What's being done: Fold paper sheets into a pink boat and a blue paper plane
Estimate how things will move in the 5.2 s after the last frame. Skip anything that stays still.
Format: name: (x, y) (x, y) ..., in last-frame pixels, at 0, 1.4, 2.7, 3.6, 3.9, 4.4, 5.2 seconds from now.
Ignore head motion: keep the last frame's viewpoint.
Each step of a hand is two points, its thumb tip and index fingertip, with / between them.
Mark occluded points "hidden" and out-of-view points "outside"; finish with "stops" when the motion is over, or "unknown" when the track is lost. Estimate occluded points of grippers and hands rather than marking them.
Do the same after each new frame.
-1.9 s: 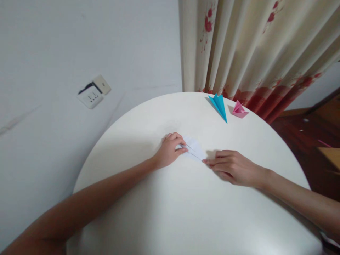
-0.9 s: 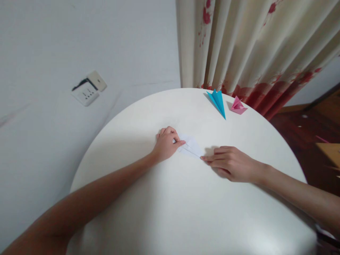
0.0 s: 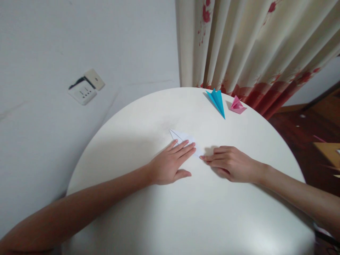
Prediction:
left hand: (191, 176)/(198, 151) (187, 148)/(187, 149) (185, 144)/(180, 133) (186, 145)/(186, 128) (183, 143)/(180, 124) (183, 160)/(188, 140) (184, 165)/(192, 144)
right hand: (213, 167)/(202, 165) (213, 167)/(203, 166) (214, 167)/(203, 165) (195, 158)/(191, 154) (194, 159)/(188, 155) (193, 161)/(189, 159) (194, 161)/(187, 155)

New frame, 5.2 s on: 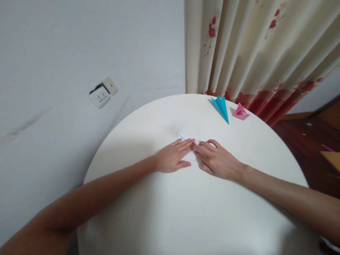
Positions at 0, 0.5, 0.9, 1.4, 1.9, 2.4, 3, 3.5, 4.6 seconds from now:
white folded paper: (191, 147) (196, 149) (194, 147) (193, 147) (196, 154) (206, 147) (203, 151) (201, 152) (193, 150)
left hand: (192, 165)/(198, 146) (191, 165)/(201, 151) (191, 166)/(202, 152) (183, 158)/(190, 143) (190, 164)/(197, 150) (206, 158)/(211, 143) (195, 170)/(204, 155) (195, 165)/(201, 158) (188, 153)/(189, 155)
right hand: (201, 162)/(194, 156) (224, 179)/(216, 167) (211, 177)/(203, 159) (213, 173)/(204, 161) (199, 196)/(196, 178) (213, 159)/(206, 149) (210, 162)/(204, 155) (209, 159)/(205, 159) (200, 153)/(199, 155)

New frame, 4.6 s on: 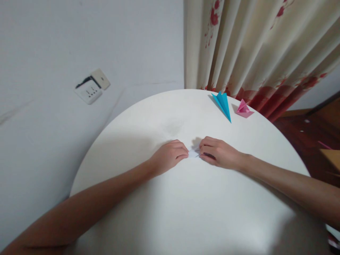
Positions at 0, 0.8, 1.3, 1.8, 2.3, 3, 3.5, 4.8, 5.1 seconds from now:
left hand: (189, 156)/(189, 158) (187, 155)/(190, 154) (184, 152)/(184, 155) (177, 159)/(184, 159) (183, 155)/(183, 156) (185, 154)/(183, 155) (183, 148)/(185, 149) (175, 164)/(179, 151) (178, 166)/(184, 155)
right hand: (201, 157)/(200, 158) (196, 152)/(196, 155) (195, 152)/(197, 154) (196, 153)/(197, 155) (196, 153)/(196, 155) (195, 152)/(197, 154) (194, 152)/(197, 154) (195, 154)/(185, 156) (195, 154)/(185, 156)

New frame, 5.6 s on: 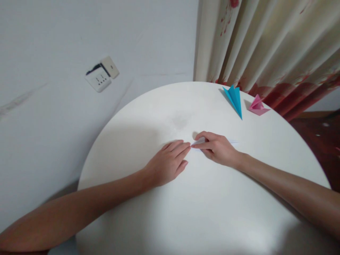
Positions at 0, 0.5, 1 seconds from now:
white folded paper: (198, 145) (201, 145) (207, 144)
left hand: (187, 162)/(192, 149) (189, 158)/(194, 153) (193, 154)/(194, 154)
right hand: (201, 147)/(192, 148) (205, 143)/(200, 139) (214, 145)/(218, 149)

